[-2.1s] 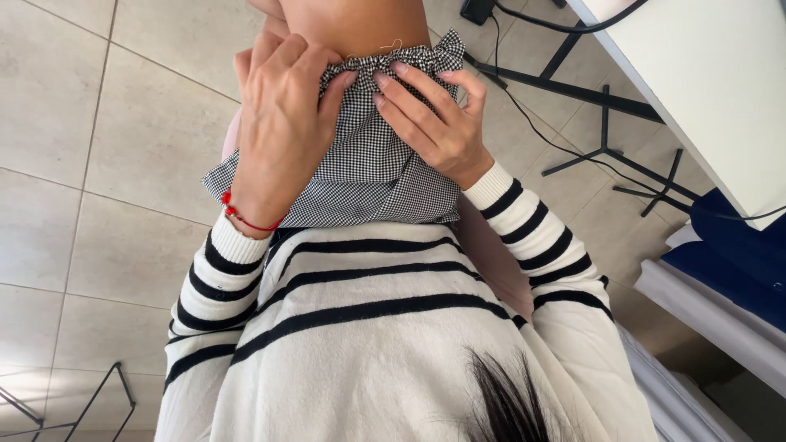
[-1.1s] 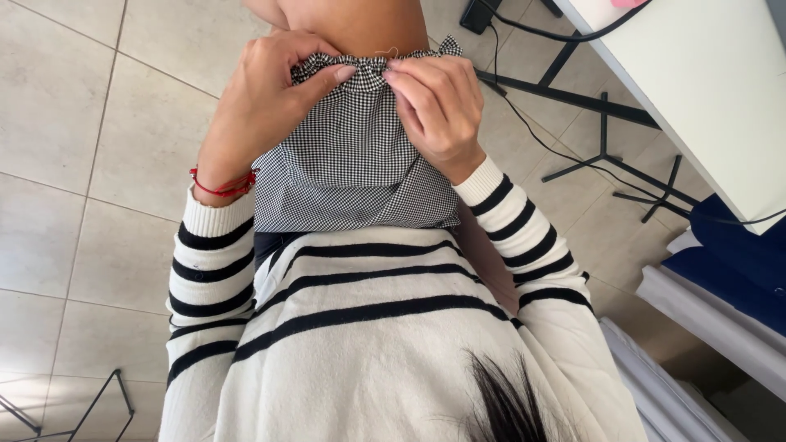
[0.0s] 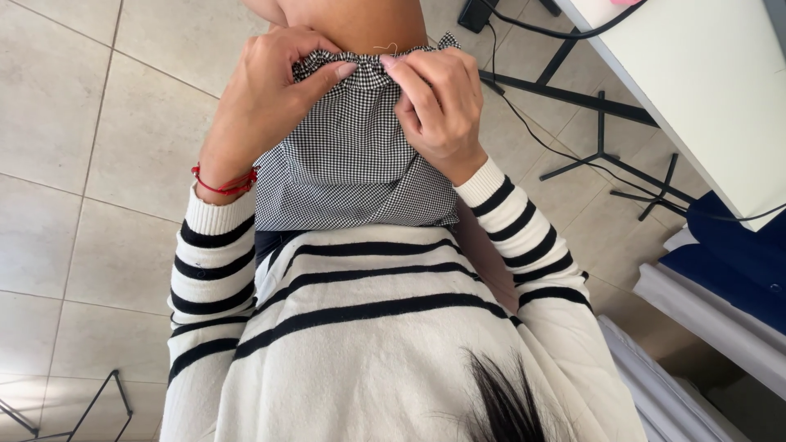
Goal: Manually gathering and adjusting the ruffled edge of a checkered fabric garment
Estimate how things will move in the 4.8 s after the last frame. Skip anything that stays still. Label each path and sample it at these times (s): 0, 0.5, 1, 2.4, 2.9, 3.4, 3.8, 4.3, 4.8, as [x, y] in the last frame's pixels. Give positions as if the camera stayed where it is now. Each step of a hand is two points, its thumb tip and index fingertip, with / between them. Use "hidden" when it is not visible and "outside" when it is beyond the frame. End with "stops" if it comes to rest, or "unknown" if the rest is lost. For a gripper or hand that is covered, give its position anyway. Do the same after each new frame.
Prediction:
black-and-white checkered ruffled garment: [356, 151] [354, 150] [353, 152] [363, 153] [374, 146] [371, 146] [373, 145] [363, 150] [358, 141]
right hand: [425, 70]/[392, 60] [416, 65]/[386, 66] [393, 82]/[392, 89] [372, 79]/[372, 71] [484, 32]/[500, 10] unknown

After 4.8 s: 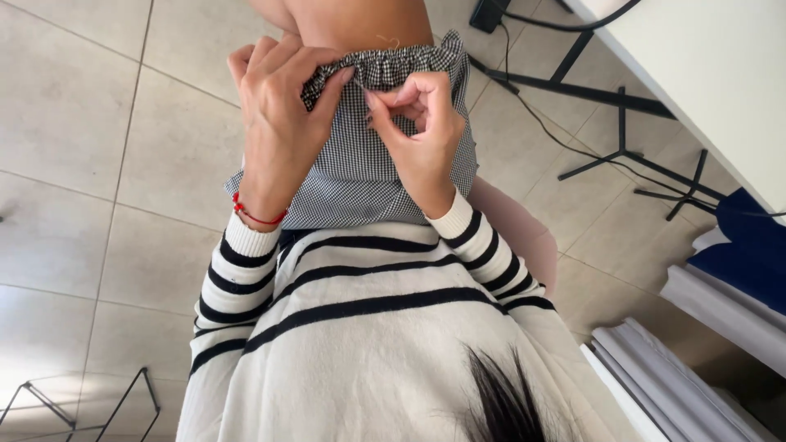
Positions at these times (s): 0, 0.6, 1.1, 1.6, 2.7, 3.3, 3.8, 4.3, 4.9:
black-and-white checkered ruffled garment: [360, 147] [361, 152] [360, 152] [359, 151] [397, 155] [372, 139] [373, 136] [361, 141] [359, 140]
left hand: [348, 67]/[343, 68] [351, 77]/[341, 79] [346, 78]/[348, 85] [349, 82]/[353, 85] [397, 107]/[395, 95] [361, 51]/[327, 61] [358, 65]/[349, 51] [364, 71]/[350, 73] [348, 59]/[334, 62]
right hand: [368, 98]/[397, 106] [361, 97]/[382, 113] [353, 101]/[378, 116] [356, 101]/[387, 113] [425, 94]/[433, 77] [385, 78]/[381, 59] [387, 80]/[386, 61] [383, 76]/[388, 57] [388, 73]/[373, 64]

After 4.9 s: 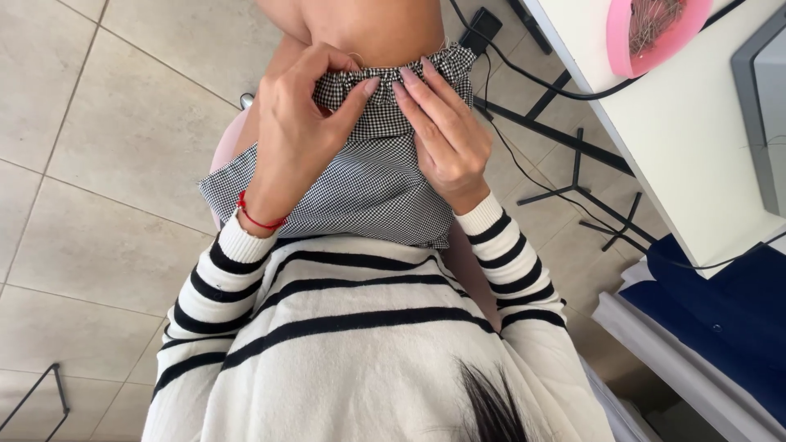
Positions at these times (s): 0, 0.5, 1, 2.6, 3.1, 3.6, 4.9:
right hand: [409, 97]/[399, 88] [403, 99]/[389, 89] [402, 96]/[387, 85] outside unknown

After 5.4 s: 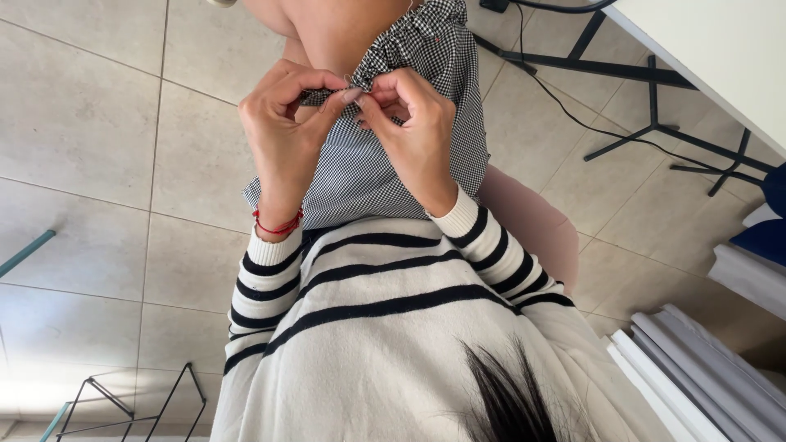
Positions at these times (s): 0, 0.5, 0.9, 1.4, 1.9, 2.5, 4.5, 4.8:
black-and-white checkered ruffled garment: [362, 150] [360, 149] [358, 148] [358, 150] [365, 144] [372, 151] [380, 140] [378, 144]
left hand: [356, 87]/[348, 87] [345, 76]/[328, 71] [341, 84]/[329, 73] [347, 84]/[324, 77] [334, 78]/[318, 56] [333, 83]/[343, 67] [360, 60]/[351, 60] [358, 60]/[348, 63]
right hand: [359, 94]/[371, 101] [357, 99]/[366, 100] [355, 98]/[369, 105] [357, 102]/[371, 106] [392, 99]/[396, 97] [372, 78]/[382, 60] outside unknown

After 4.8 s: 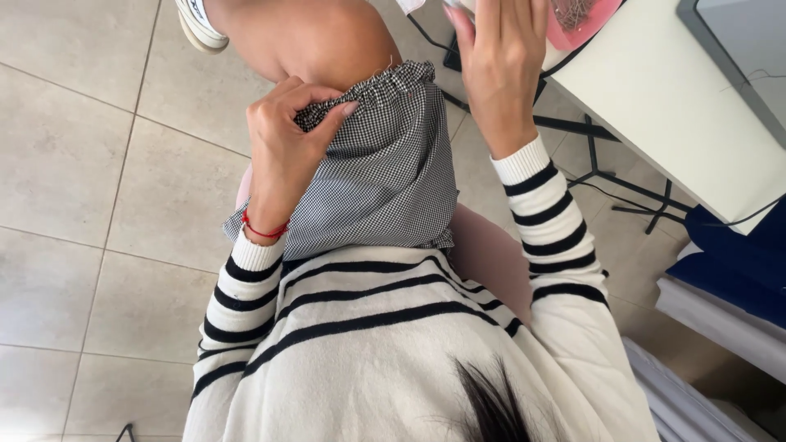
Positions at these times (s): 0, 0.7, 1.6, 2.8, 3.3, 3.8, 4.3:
left hand: [353, 99]/[345, 101] [347, 97]/[342, 99] [343, 99]/[337, 104] [350, 109]/[347, 103] [352, 109]/[349, 103] [338, 101]/[333, 100] [337, 101]/[339, 99]

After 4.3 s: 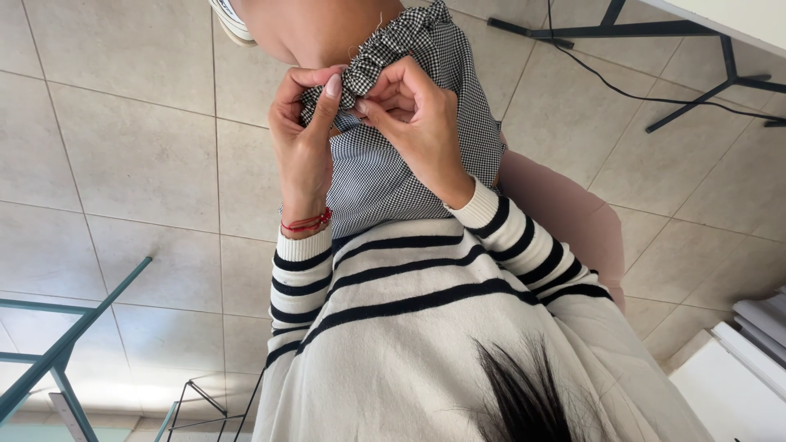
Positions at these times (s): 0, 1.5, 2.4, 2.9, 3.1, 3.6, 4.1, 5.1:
black-and-white checkered ruffled garment: [381, 153] [413, 131] [434, 157] [434, 157] [434, 157] [434, 157] [347, 153] [344, 155]
left hand: [334, 80]/[340, 77] [322, 67]/[323, 52] outside outside outside [306, 40]/[291, 64] [312, 106]/[321, 112] [323, 76]/[294, 88]
right hand: [355, 103]/[375, 96] outside unknown

